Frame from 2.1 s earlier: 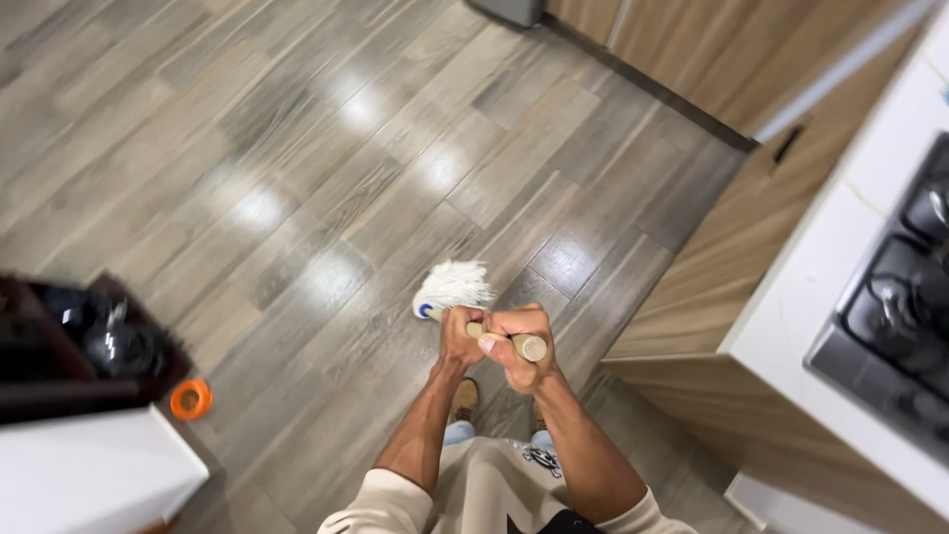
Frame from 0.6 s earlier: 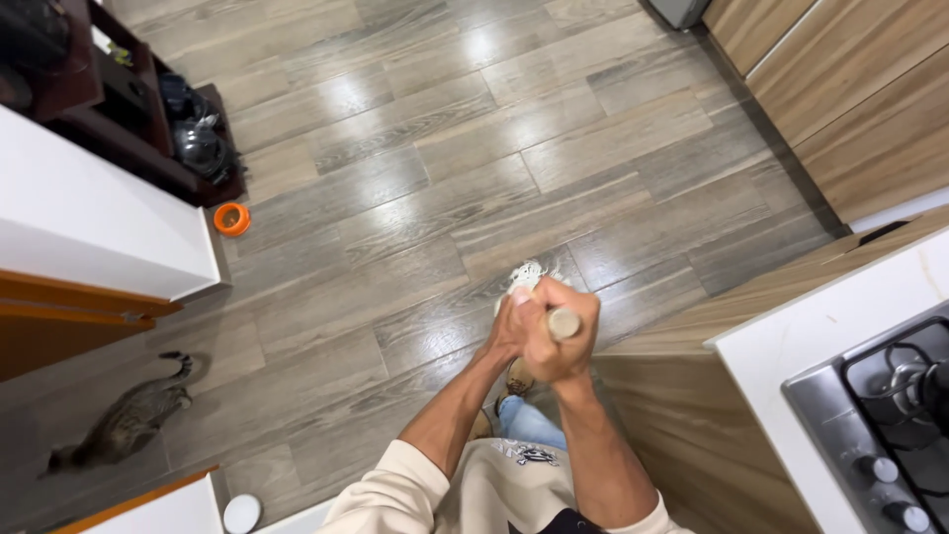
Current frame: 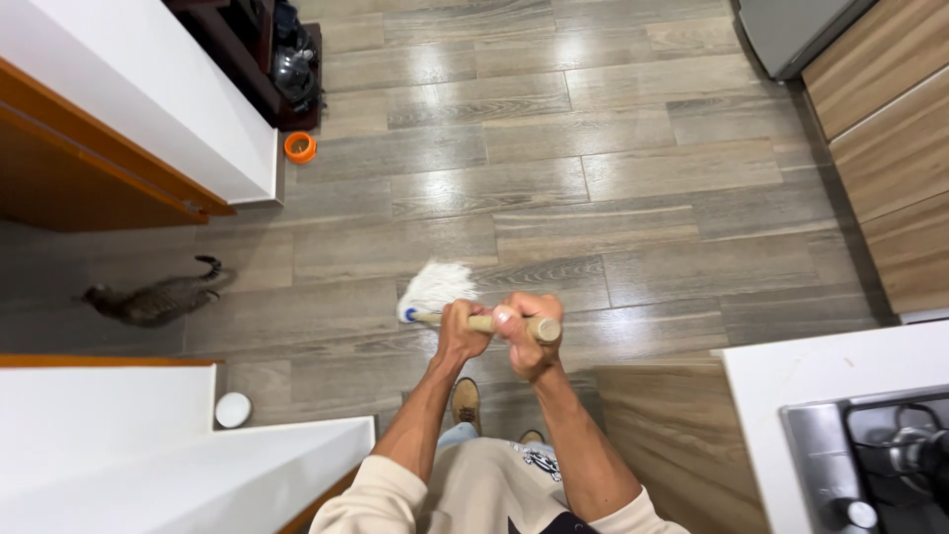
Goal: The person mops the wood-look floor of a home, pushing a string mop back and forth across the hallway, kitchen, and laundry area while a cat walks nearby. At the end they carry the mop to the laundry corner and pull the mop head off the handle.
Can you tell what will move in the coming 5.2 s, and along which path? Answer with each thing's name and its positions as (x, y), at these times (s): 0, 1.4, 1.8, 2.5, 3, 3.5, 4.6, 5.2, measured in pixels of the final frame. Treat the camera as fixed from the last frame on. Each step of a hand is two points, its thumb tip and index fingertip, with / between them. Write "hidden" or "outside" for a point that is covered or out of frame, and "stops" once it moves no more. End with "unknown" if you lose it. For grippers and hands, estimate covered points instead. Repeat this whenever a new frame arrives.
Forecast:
string mop with wooden handle: (442, 314) (552, 477) outside outside outside outside outside outside
left hand: (497, 315)/(484, 325) (572, 476)/(556, 457) (494, 500)/(481, 512) outside/(587, 533) outside outside outside outside
right hand: (502, 312)/(516, 334) outside outside outside outside outside outside outside

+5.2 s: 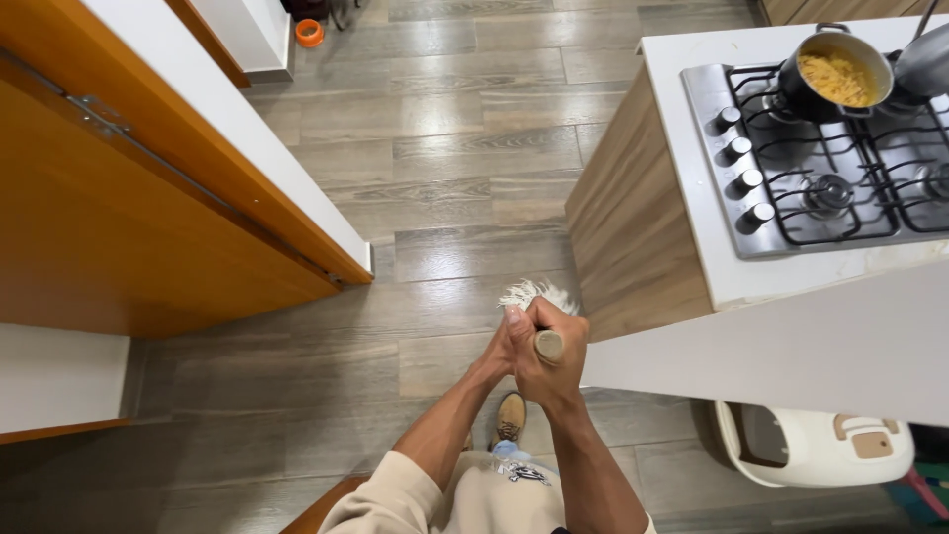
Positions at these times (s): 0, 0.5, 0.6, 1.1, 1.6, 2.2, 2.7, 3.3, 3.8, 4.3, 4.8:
string mop with wooden handle: (541, 309) (420, 366) (408, 377) (469, 435) (570, 468) (541, 533) outside outside outside outside outside
left hand: (552, 322)/(545, 330) (472, 364)/(460, 377) (463, 368)/(448, 385) (536, 413)/(514, 432) (623, 476)/(603, 467) (570, 526)/(551, 520) outside outside outside outside outside
right hand: (509, 308)/(527, 343) (444, 376)/(463, 404) (436, 393)/(459, 416) (535, 485)/(566, 508) outside outside outside outside outside outside outside

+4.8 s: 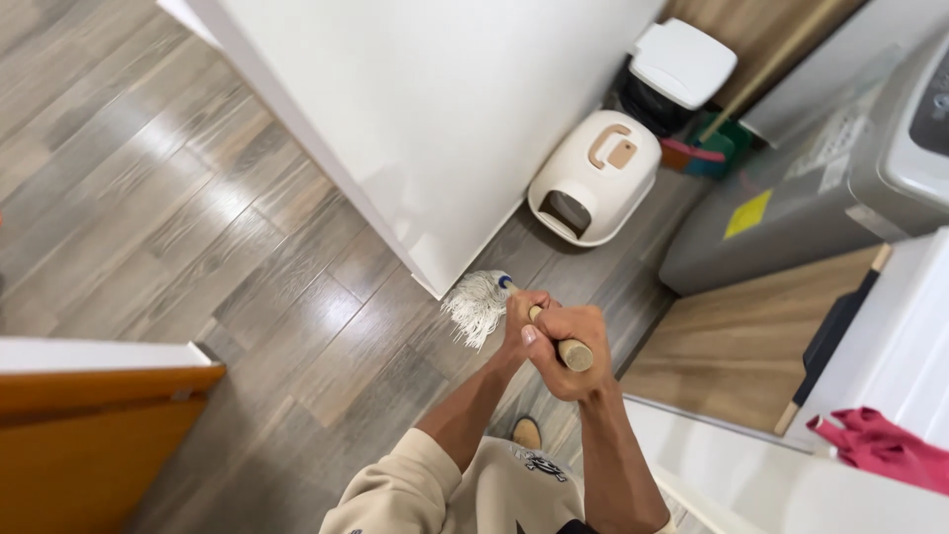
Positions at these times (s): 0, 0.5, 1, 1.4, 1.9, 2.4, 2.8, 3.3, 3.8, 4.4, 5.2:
string mop with wooden handle: (513, 294) (579, 291) (651, 353) (630, 366) (551, 317) (540, 297) (643, 304) (748, 206) (815, 88) (813, 83) (735, 223)
left hand: (556, 309)/(537, 319) (603, 327)/(579, 328) (654, 397)/(634, 392) (630, 425)/(622, 415) (578, 342)/(561, 349) (572, 323)/(558, 326) (667, 339)/(640, 342) (742, 242)/(713, 251) (799, 143)/(769, 147) (791, 157)/(796, 136) (755, 290)/(732, 286)
right hand: (533, 331)/(554, 352) (594, 344)/(608, 374) (655, 401)/(655, 431) (677, 396)/(668, 438) (582, 363)/(573, 386) (589, 351)/(591, 378) (693, 338)/(705, 369) (761, 231)/(766, 259) (848, 61)/(844, 95) (867, 49)/(860, 80) (842, 203)/(826, 235)

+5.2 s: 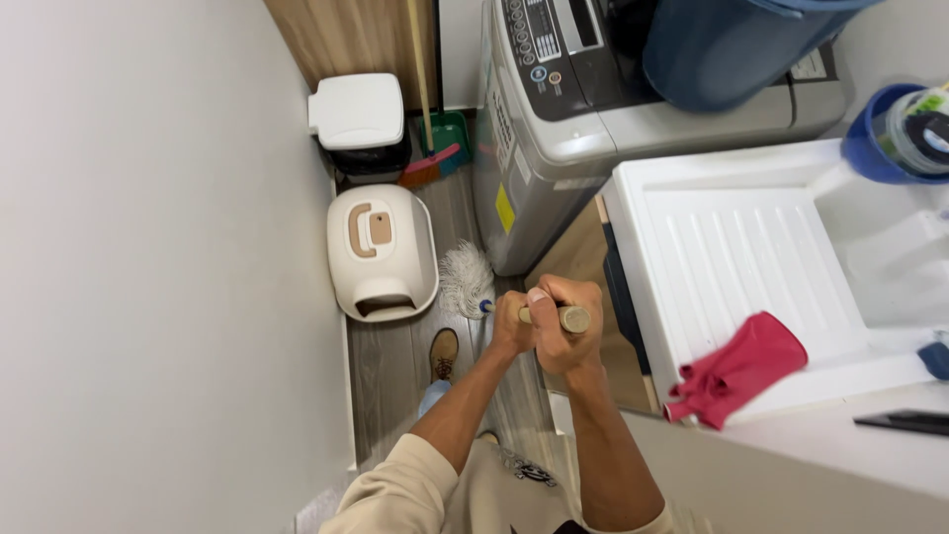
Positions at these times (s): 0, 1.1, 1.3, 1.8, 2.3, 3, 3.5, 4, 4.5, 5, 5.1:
string mop with wooden handle: (491, 306) outside outside outside outside outside outside outside outside (504, 530) (492, 498)
left hand: (554, 309)/(538, 316) (487, 509)/(479, 502) (452, 517)/(448, 515) outside outside outside outside outside outside (544, 476)/(526, 496) (528, 461)/(515, 460)
right hand: (536, 293)/(549, 322) outside outside outside outside outside outside outside outside outside outside

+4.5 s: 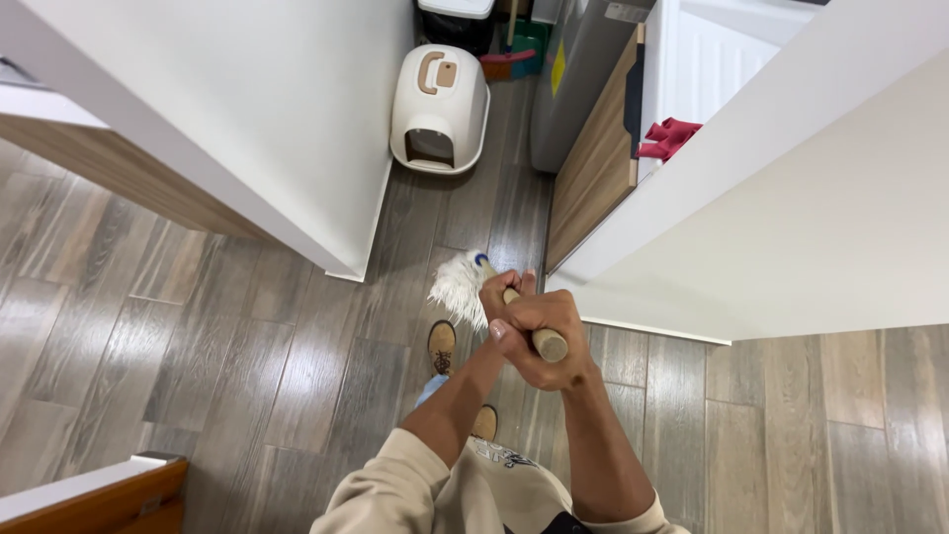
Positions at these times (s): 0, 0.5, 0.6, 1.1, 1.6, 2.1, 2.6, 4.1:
string mop with wooden handle: (492, 276) (483, 168) (480, 154) (486, 113) (511, 93) (532, 125) (515, 200) (506, 216)
left hand: (527, 275)/(515, 284) (525, 189)/(505, 207) (515, 180)/(505, 187) (525, 115)/(524, 136) (553, 118)/(547, 129) (535, 152)/(537, 159) (531, 174)/(531, 199) (542, 146)/(533, 157)
right hand: (499, 326)/(523, 347) (476, 180)/(499, 206) (478, 147)/(497, 175) (502, 43)/(511, 76) (550, 9)/(547, 41) (554, 85)/(536, 98) (543, 194)/(525, 190) (521, 197)/(524, 194)

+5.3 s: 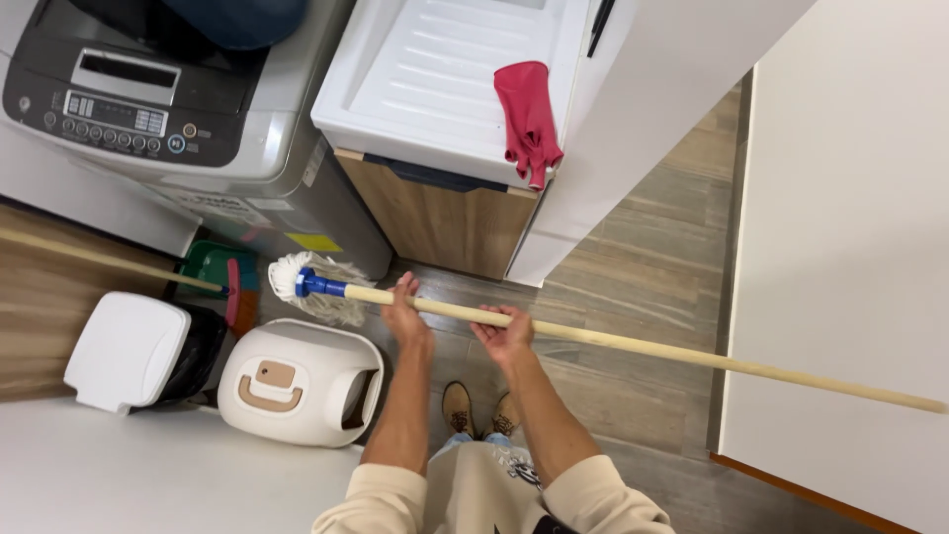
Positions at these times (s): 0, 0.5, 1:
string mop with wooden handle: (534, 326) (484, 294) (509, 255)
left hand: (403, 276)/(403, 277) (459, 271)/(475, 271) (536, 286)/(538, 272)
right hand: (504, 304)/(494, 305) (513, 283)/(483, 323) (500, 263)/(510, 255)

